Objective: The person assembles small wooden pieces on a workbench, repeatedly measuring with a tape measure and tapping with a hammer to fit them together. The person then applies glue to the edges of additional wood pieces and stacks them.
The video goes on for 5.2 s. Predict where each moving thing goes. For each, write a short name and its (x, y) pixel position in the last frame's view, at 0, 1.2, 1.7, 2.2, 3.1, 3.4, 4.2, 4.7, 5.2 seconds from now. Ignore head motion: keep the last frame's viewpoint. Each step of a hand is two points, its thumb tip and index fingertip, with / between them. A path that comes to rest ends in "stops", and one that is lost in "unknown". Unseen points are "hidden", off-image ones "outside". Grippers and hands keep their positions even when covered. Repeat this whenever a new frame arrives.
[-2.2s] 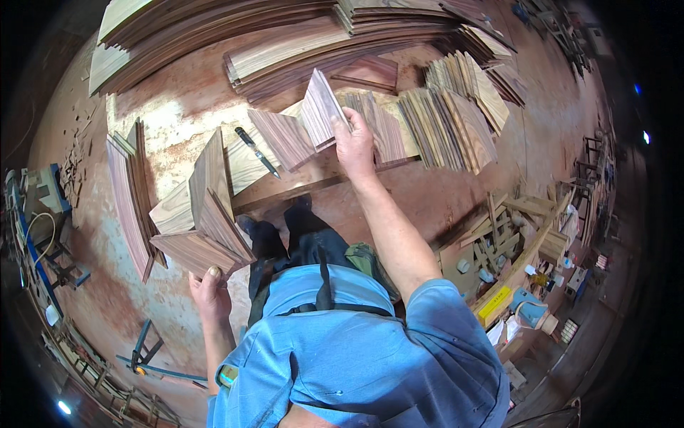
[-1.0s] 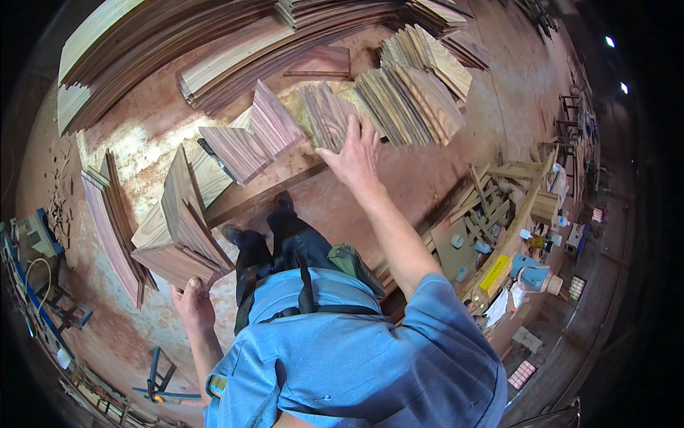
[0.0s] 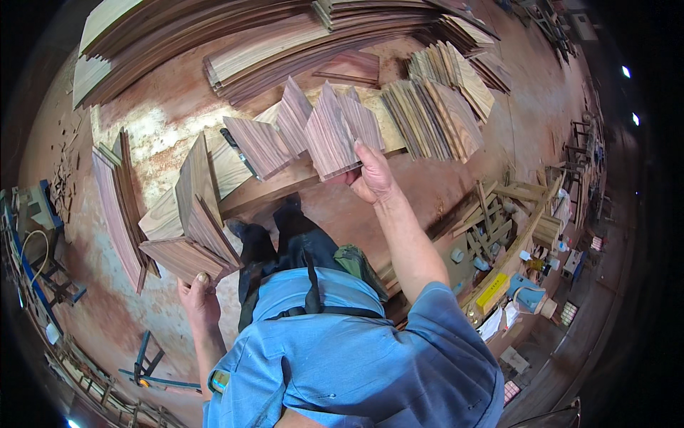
bunch of brown angled wood pieces: (197, 249) (196, 249) (193, 246) (179, 250) (180, 252) (187, 247) (197, 245) (193, 249) (184, 251)
pinkish angled wood piece: (330, 135) (303, 118) stops
pinkish angled wood piece: (363, 123) hidden (365, 120) (255, 154) (260, 149) (260, 149) (260, 149) (260, 149) hidden
striped angled wood piece: hidden hidden hidden (353, 124) (353, 124) (351, 121) (357, 125) (304, 128) (258, 140)
left hand: (199, 275)/(193, 260) (199, 274)/(193, 260) (196, 268)/(190, 257) (182, 277)/(177, 260) (182, 279)/(175, 261) (189, 274)/(182, 254) (199, 269)/(194, 257) (199, 274)/(192, 259) (188, 275)/(183, 260)
right hand: (357, 137)/(334, 137) (329, 129)/(341, 109) (361, 144)/(388, 127) (254, 193)/(274, 156) (346, 151)/(371, 132) (340, 150)/(365, 128) (387, 135)/(353, 132) (333, 148)/(313, 142) (256, 184)/(272, 146)

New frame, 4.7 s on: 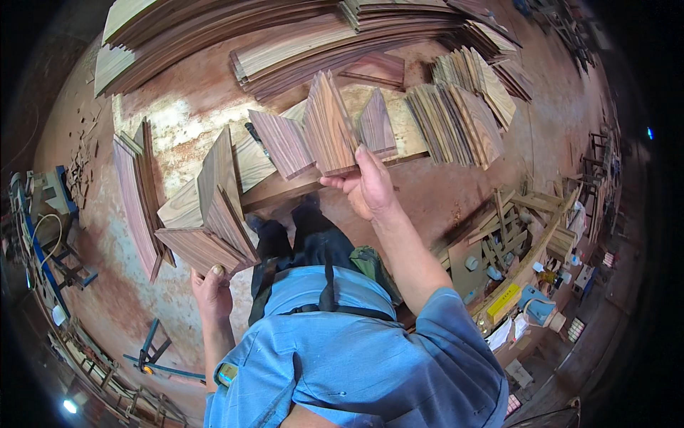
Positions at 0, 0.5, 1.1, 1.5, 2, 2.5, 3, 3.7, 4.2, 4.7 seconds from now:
bunch of brown angled wood pieces: (212, 241) (202, 242) (201, 240) (209, 238) (209, 243) (209, 245) (205, 264) (176, 317) (158, 334) (145, 373)
striped angled wood piece: (330, 126) (283, 136) (286, 141) (286, 141) (286, 141) (286, 141) (286, 141) (286, 141) hidden hidden
pinkish angled wood piece: (376, 124) (376, 124) (372, 121) (399, 132) (371, 115) (331, 111) (321, 114) (321, 114) (321, 114) hidden
left hand: (216, 266)/(210, 251) (205, 266)/(200, 251) (202, 266)/(197, 248) (213, 262)/(205, 247) (211, 268)/(205, 252) (214, 269)/(209, 256) (214, 288)/(210, 276) (181, 335)/(174, 322) (166, 351)/(160, 332) (156, 389)/(147, 376)
right hand: (358, 148)/(337, 141) (279, 180)/(297, 143) (359, 147)/(389, 125) (422, 146)/(394, 135) (372, 148)/(380, 125) (326, 150)/(350, 118) (352, 150)/(358, 130) (346, 123)/(359, 102) (174, 269)/(164, 254) (140, 363)/(139, 360)

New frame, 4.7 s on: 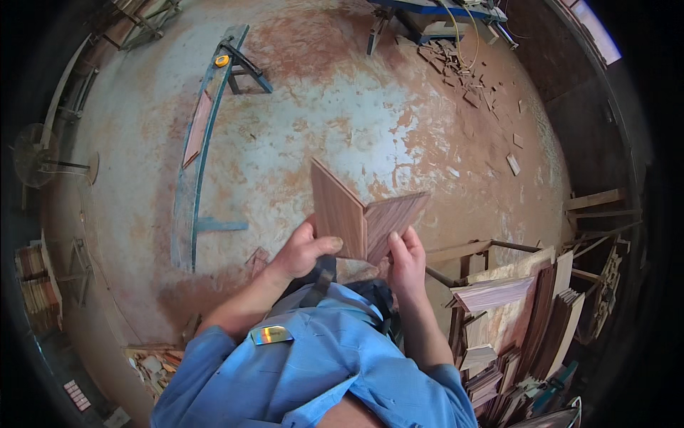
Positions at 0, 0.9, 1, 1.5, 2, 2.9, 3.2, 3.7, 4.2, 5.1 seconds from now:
bunch of brown angled wood pieces: (361, 219) (303, 28) (301, 18) outside outside outside outside outside outside outside
left hand: (336, 242)/(347, 212) (288, 30)/(290, 30) (287, 20)/(288, 21) outside outside outside outside outside outside outside
right hand: (390, 232)/(384, 220) (333, 26)/(331, 25) (326, 17)/(324, 17) outside outside outside outside outside outside outside

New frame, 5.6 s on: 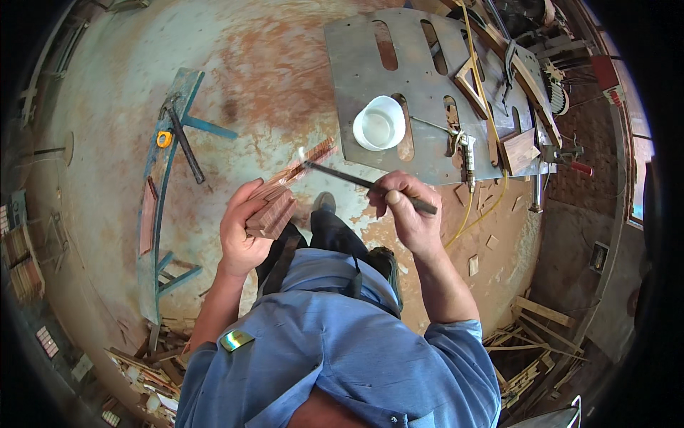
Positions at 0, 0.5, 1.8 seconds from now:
bunch of brown angled wood pieces: (278, 199) (272, 200) (266, 191)
thin dark glue brush: (366, 184) (373, 166) (376, 164)
right hand: (385, 192)/(377, 194) (397, 168)/(385, 170) (406, 165)/(392, 166)

